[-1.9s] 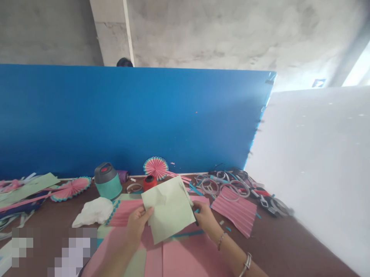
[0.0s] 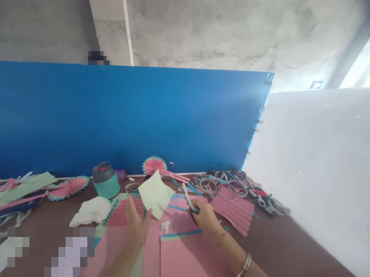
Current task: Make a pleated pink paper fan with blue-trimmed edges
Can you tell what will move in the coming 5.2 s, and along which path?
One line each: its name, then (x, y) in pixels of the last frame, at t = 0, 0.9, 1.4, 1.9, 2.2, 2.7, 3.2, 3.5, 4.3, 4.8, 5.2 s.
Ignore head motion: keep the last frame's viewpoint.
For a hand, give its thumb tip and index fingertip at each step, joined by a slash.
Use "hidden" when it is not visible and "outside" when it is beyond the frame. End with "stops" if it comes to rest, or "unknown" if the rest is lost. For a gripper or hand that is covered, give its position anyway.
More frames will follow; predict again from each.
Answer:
dark-handled scissors: (193, 211) (193, 209) (186, 215) (185, 217) (188, 214) (187, 214) (186, 219) stops
narrow light green paper strip: (188, 197) (162, 215) (178, 213) (178, 220) (181, 217) (178, 215) (167, 202) (168, 203) (174, 211) stops
left hand: (150, 207)/(134, 193) (165, 207)/(163, 210) (177, 204)/(177, 208) (168, 199)/(167, 203) (174, 202)/(174, 203) (175, 203)/(174, 202) (168, 199)/(166, 201) (168, 200)/(165, 199) (170, 201)/(165, 198) (169, 199)/(164, 197) (167, 199)/(163, 197)
right hand: (190, 211)/(188, 210) (183, 208)/(184, 203) (178, 223)/(180, 216) (182, 228)/(181, 220) (182, 223)/(182, 215) (182, 222)/(181, 214) (179, 229)/(179, 225) (180, 229)/(179, 228) (184, 229)/(181, 229) (189, 226)/(181, 223) (188, 224)/(180, 222)

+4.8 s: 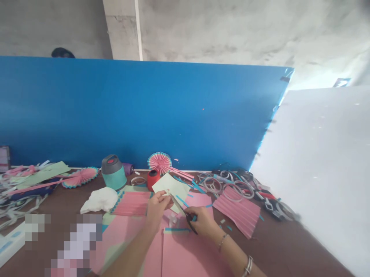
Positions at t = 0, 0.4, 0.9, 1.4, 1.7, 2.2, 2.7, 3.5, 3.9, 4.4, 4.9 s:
dark-handled scissors: (188, 216) (187, 215) (186, 216) (191, 209) (194, 208) (195, 209) (195, 217) stops
narrow light green paper strip: (176, 205) (176, 204) (175, 204) (172, 202) (173, 202) (180, 201) (183, 207) stops
left hand: (173, 195)/(168, 192) (171, 194)/(167, 192) (171, 194)/(166, 193) (169, 194)/(164, 193) (172, 195)/(168, 196) (172, 194)/(170, 199) (175, 198)/(172, 202) stops
right hand: (192, 222)/(184, 219) (191, 221)/(183, 217) (190, 221)/(182, 218) (186, 212)/(183, 207) (186, 204)/(190, 213) (189, 208)/(189, 208) (193, 222)/(186, 219) (200, 219)/(192, 219) stops

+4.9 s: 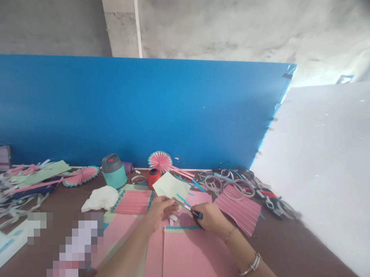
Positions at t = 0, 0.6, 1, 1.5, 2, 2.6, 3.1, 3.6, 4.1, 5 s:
dark-handled scissors: (194, 213) (192, 212) (192, 212) (193, 212) (192, 212) (192, 212) (201, 201) (204, 202) (208, 201) (199, 201)
narrow light green paper strip: (185, 208) (185, 208) (185, 209) (186, 209) (186, 210) (186, 209) (185, 209) (191, 253) (182, 246) (180, 214)
left hand: (176, 199)/(172, 202) (177, 200)/(173, 203) (178, 202)/(174, 205) (176, 199)/(174, 203) (176, 199)/(174, 202) (176, 198)/(175, 203) (179, 202)/(176, 206) (193, 259)/(196, 259) (184, 246)/(182, 245) (177, 208)/(175, 212)
right hand: (199, 216)/(194, 218) (200, 218)/(194, 219) (201, 219)/(194, 220) (201, 217)/(193, 217) (201, 218)/(193, 217) (200, 217)/(193, 218) (203, 202)/(205, 203) (202, 203)/(206, 202) (206, 203)/(207, 200) (188, 219)/(189, 223)

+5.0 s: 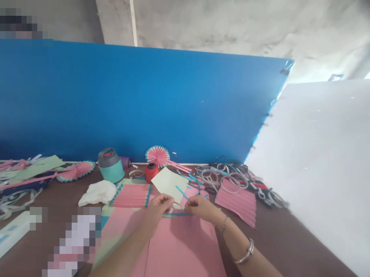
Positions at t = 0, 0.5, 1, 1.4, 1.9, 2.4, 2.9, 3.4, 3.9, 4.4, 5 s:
narrow light green paper strip: (177, 206) (183, 214) (180, 217) (178, 219) (179, 217) (179, 218) (179, 219) (180, 219) (183, 220) stops
left hand: (175, 200)/(173, 204) (177, 212)/(178, 207) (176, 216)/(175, 210) (175, 216)/(176, 212) (173, 215)/(178, 211) (170, 218)/(178, 211) (171, 218)/(179, 212) (173, 218)/(179, 213) (174, 218)/(179, 214) (174, 218)/(178, 216) (173, 218)/(178, 218)
right hand: (186, 210)/(186, 214) (194, 210)/(190, 213) (185, 214)/(185, 220) (184, 222)/(183, 224) (186, 214)/(185, 219) (187, 215)/(187, 219) (186, 215)/(187, 219) (186, 215)/(187, 219) (190, 214)/(198, 218) stops

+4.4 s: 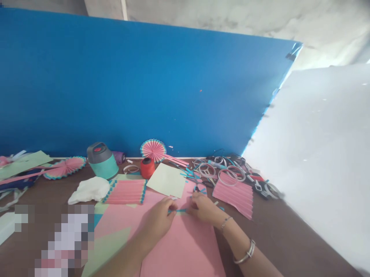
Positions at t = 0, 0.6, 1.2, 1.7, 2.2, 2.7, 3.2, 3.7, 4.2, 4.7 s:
narrow light green paper strip: (182, 214) (182, 214) (186, 213) (186, 213) (188, 213) (188, 213) (190, 213) (186, 213) (181, 204) (179, 202)
flat pink sheet with blue trim: (182, 245) (182, 245) (182, 245) (182, 245) (182, 245) (182, 245) (182, 245) (182, 238) (181, 235) (179, 234)
left hand: (172, 213)/(175, 211) (171, 213)/(176, 213) (170, 213)/(175, 213) (171, 213)/(175, 213) (171, 212)/(174, 214) (171, 213)/(174, 214) (171, 213)/(175, 214) (171, 210)/(179, 207) (172, 205)/(174, 208) (171, 203)/(173, 206)
right hand: (189, 209)/(195, 211) (190, 209)/(195, 209) (198, 210)/(208, 214) (200, 212)/(205, 209) (205, 210)/(212, 212) (206, 211)/(214, 215) (208, 206)/(217, 211) (191, 213)/(191, 210) (194, 197)/(193, 201) (194, 197)/(192, 200)

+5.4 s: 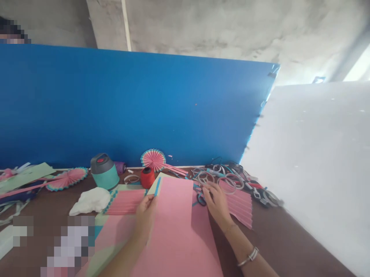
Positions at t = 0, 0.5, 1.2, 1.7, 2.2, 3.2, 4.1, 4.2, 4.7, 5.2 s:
narrow light green paper strip: (160, 189) (189, 241) (219, 251) (183, 268) hidden hidden hidden hidden hidden hidden
flat pink sheet with blue trim: (173, 219) (195, 223) (216, 230) (182, 247) (176, 249) (177, 240) stops
thin white tape roll: hidden hidden hidden hidden hidden (205, 178) (197, 176) (190, 177) (176, 200) (184, 197)
small white paper scrap: hidden hidden (175, 204) (150, 173) (126, 167) hidden hidden hidden hidden hidden
left hand: (159, 197)/(159, 198) (147, 189)/(146, 186) (177, 209)/(178, 204) (152, 172)/(150, 170) (130, 166)/(127, 163) (172, 243)/(180, 231) (169, 231)/(176, 228) (166, 225)/(173, 215) (163, 217)/(169, 205) (152, 204)/(152, 207)
right hand: (203, 191)/(200, 188) (202, 206)/(196, 205) (202, 200)/(200, 206) (172, 228)/(162, 218) (149, 261)/(143, 236) (200, 194)/(196, 194) (200, 175)/(195, 176) (192, 184)/(188, 182) (176, 213)/(171, 214) (181, 205)/(183, 210)

